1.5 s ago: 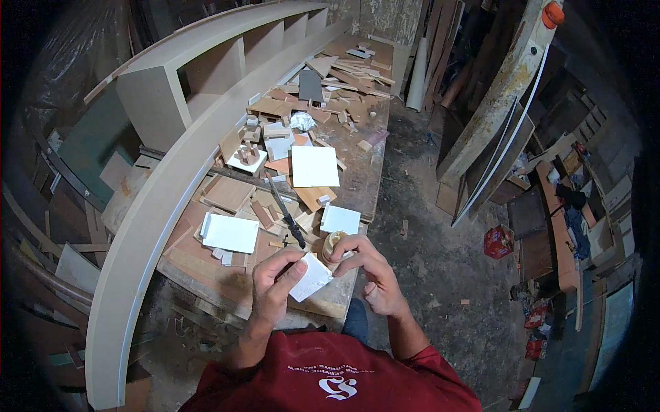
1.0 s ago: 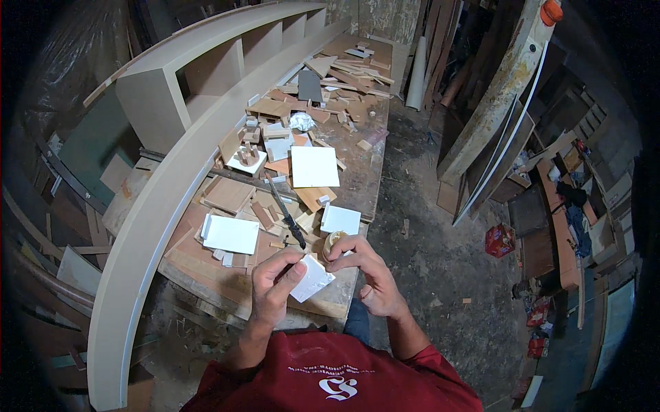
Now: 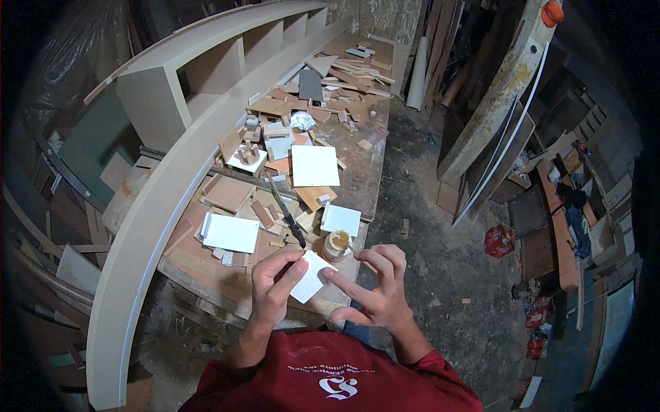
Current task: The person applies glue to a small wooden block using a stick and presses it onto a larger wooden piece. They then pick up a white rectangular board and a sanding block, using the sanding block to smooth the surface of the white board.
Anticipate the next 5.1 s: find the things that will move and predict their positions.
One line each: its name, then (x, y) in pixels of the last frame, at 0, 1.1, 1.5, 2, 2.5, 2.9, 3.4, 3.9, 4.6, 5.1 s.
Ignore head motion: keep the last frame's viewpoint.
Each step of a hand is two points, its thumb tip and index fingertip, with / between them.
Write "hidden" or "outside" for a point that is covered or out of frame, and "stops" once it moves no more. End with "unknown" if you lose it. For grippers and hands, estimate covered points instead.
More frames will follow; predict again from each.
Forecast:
right hand: (328, 323)/(329, 279) (326, 324)/(320, 290) (327, 322)/(322, 287) (328, 328)/(324, 291) (332, 324)/(334, 281) (326, 329)/(321, 288) (323, 335)/(317, 296) (316, 339)/(307, 308) (317, 334)/(311, 298) (310, 341)/(298, 311)

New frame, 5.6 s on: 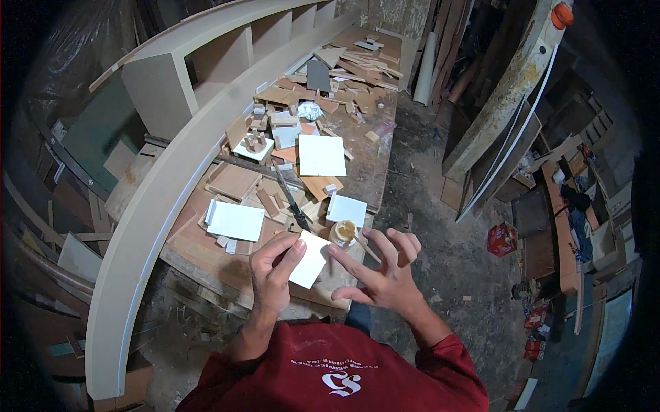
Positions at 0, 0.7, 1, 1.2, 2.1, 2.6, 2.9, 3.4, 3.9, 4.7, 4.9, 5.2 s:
small white-faced wooden panel: (308, 259) (312, 260) (314, 260) (314, 260) (313, 255) (311, 258) (310, 258) (314, 259) (315, 258) (312, 262) (308, 260) (288, 261)
left hand: (300, 243)/(307, 241) (303, 244)/(309, 239) (306, 244)/(311, 240) (307, 243)/(311, 239) (304, 239)/(309, 238) (302, 240)/(308, 239) (301, 240)/(307, 241) (305, 242)/(310, 241) (304, 242)/(310, 238) (306, 245)/(311, 242) (298, 245)/(304, 242) (277, 248)/(280, 247)
right hand: (331, 301)/(331, 260) (335, 302)/(326, 266) (337, 304)/(329, 265) (348, 285)/(346, 244) (322, 324)/(311, 293) (324, 318)/(316, 283) (329, 314)/(323, 277) (332, 304)/(326, 264) (338, 298)/(330, 262) (357, 276)/(365, 230) (419, 257)/(367, 234) (446, 257)/(395, 245)

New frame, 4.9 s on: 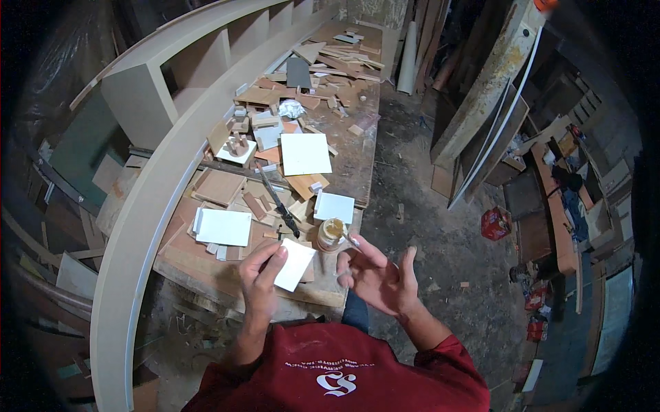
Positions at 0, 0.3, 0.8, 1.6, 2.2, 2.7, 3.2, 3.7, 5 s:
small white-faced wooden panel: (293, 265) (274, 266) (250, 265) (253, 263) (276, 261) (284, 266) (282, 264) (291, 258) (293, 237)
left hand: (282, 250)/(288, 246) (262, 255)/(266, 252) (238, 256)/(242, 257) (244, 255)/(247, 252) (269, 256)/(268, 252) (273, 261)/(278, 257) (272, 259)/(274, 251) (284, 254)/(283, 245) (284, 235)/(284, 233)
right hand: (405, 253)/(349, 234) (434, 251)/(379, 243) (418, 268)/(398, 266) (351, 270)/(350, 263) (346, 275)/(346, 276) (374, 279)/(335, 279) (358, 275)/(327, 273) (337, 270)/(327, 275) (309, 243)/(307, 234)

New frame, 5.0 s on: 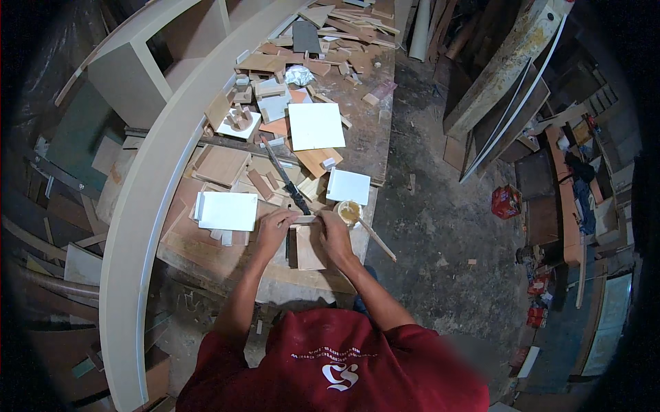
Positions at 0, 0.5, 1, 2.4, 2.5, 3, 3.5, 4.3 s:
small white-faced wooden panel: (303, 219) (300, 218) (295, 221) (290, 226) (291, 228) (301, 233) (302, 238) (302, 240)
miniature wooden chair base: (310, 248) (310, 248) (310, 248) (306, 262) stops
glue jar with stick: (346, 214) (346, 214) (331, 209) (325, 209) stops
left hand: (293, 218)/(294, 215) (284, 220)/(285, 216) (278, 223)/(278, 220) (272, 232)/(273, 228) (277, 233)/(277, 230) (287, 235)/(286, 232) (289, 240)/(289, 236) (288, 242)/(288, 237)
right hand: (321, 226)/(319, 217) (332, 241)/(333, 229) (331, 226)/(345, 219) (320, 260)/(324, 253) (320, 264)/(324, 256) (321, 237)/(318, 230) (319, 237)/(314, 233) (320, 240)/(314, 238)

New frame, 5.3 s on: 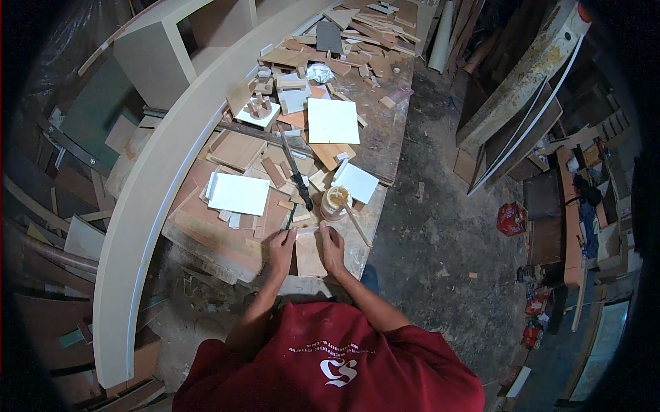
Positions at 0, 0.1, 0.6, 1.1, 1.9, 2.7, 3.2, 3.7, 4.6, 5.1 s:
right hand: (324, 225)/(317, 232) (324, 225)/(317, 233) (322, 227)/(317, 230) (328, 228)/(321, 226) (314, 238)/(317, 233) stops

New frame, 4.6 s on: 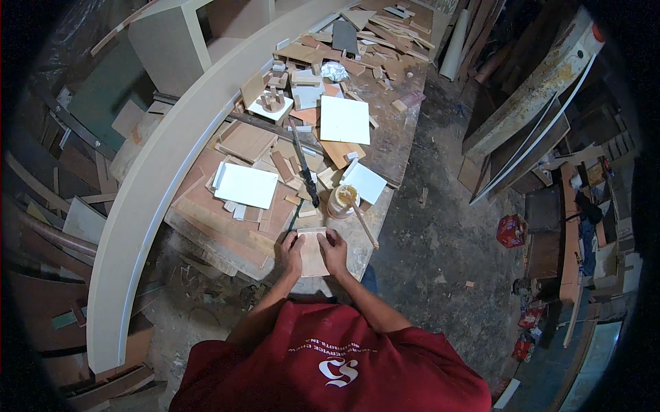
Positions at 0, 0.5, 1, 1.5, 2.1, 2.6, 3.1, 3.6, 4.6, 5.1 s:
small white-faced wooden panel: (311, 231) (310, 228) (312, 227) (303, 232) (257, 223) (260, 221) (307, 219) (315, 219) stops
miniature wooden chair base: (312, 255) (311, 253) (311, 252) (292, 251) (271, 244) (273, 242) (283, 239) (315, 243) (318, 250) (318, 249)
left hand: (303, 236)/(303, 239) (303, 235)/(301, 239) (300, 234)/(297, 232) (285, 237)/(291, 229) (263, 212)/(271, 209) (259, 200)/(271, 205) (285, 221)/(294, 216) (306, 241)/(307, 238) (313, 231)/(308, 228) (313, 231)/(309, 228)
right hand: (319, 236)/(320, 233) (319, 234)/(321, 229) (322, 231)/(327, 225) (306, 273)/(302, 260) (324, 288)/(315, 278) (327, 291)/(317, 281) (326, 278)/(319, 268) (322, 237)/(332, 225) (322, 231)/(327, 226) (323, 230)/(327, 224)

